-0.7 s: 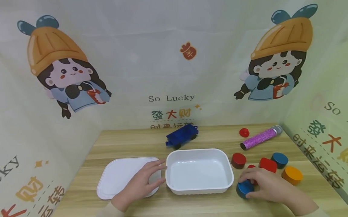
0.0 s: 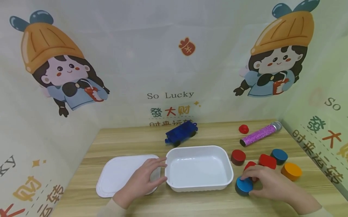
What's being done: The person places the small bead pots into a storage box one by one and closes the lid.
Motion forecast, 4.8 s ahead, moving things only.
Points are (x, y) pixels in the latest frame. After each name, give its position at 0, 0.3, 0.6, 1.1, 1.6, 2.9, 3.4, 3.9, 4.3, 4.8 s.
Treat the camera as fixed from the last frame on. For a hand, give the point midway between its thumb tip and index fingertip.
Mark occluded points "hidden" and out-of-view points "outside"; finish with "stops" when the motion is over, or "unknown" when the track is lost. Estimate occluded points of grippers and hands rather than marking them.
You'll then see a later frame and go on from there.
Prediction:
blue round bead pot: (244, 186) (247, 179) (245, 166) (210, 162) (187, 161) (177, 163) stops
right hand: (235, 182) (237, 176) (235, 163) (204, 160) (182, 158) (176, 160) (192, 159) (213, 154) (233, 157) (243, 165)

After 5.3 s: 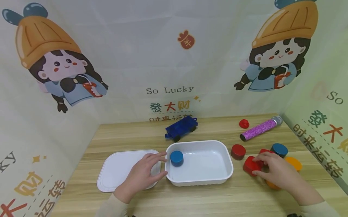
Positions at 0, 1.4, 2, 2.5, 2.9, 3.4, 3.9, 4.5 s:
red square bead pot: (252, 166) (213, 158) (189, 170) (179, 173) stops
right hand: (243, 164) (207, 158) (185, 168) (176, 170) (175, 170) (191, 163) (214, 159) (240, 164)

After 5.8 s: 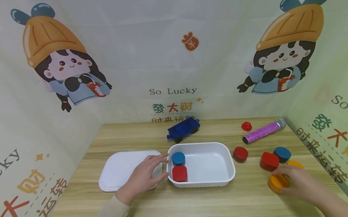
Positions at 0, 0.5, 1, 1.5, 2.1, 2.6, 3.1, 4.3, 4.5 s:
orange round bead pot: (278, 183) (266, 173) (237, 156) (207, 161) (195, 159) stops
right hand: (263, 178) (251, 169) (224, 153) (197, 158) (186, 156) (183, 156) (191, 154) (230, 148) (230, 150)

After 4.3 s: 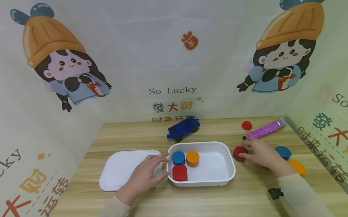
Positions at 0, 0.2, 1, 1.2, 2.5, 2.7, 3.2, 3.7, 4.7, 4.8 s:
red round bead pot: (240, 154) (240, 154) (241, 147) (238, 145) (200, 172) (197, 172) stops
right hand: (230, 148) (230, 149) (231, 145) (228, 144) (193, 169) (191, 170) (189, 170) (197, 167) (241, 155) (245, 155)

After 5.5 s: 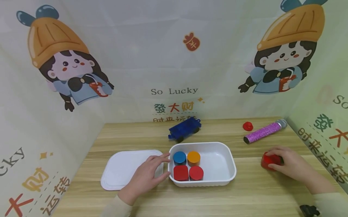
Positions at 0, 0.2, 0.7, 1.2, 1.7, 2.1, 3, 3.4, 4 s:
red square bead pot: (270, 162) (271, 161) (263, 160) (241, 149) (221, 149) (212, 154) (207, 158) stops
right hand: (255, 158) (257, 158) (250, 156) (230, 148) (213, 148) (204, 153) (201, 155) (210, 154) (236, 153)

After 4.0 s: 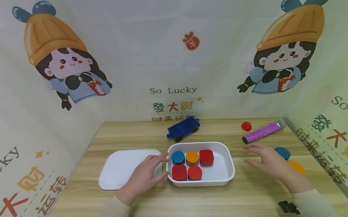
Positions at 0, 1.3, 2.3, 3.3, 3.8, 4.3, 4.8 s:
orange round bead pot: (296, 168) (293, 170) (281, 171) (224, 159) (212, 170) stops
right hand: (234, 153) (277, 163) (266, 165) (215, 158) (204, 166) (203, 169) (212, 160)

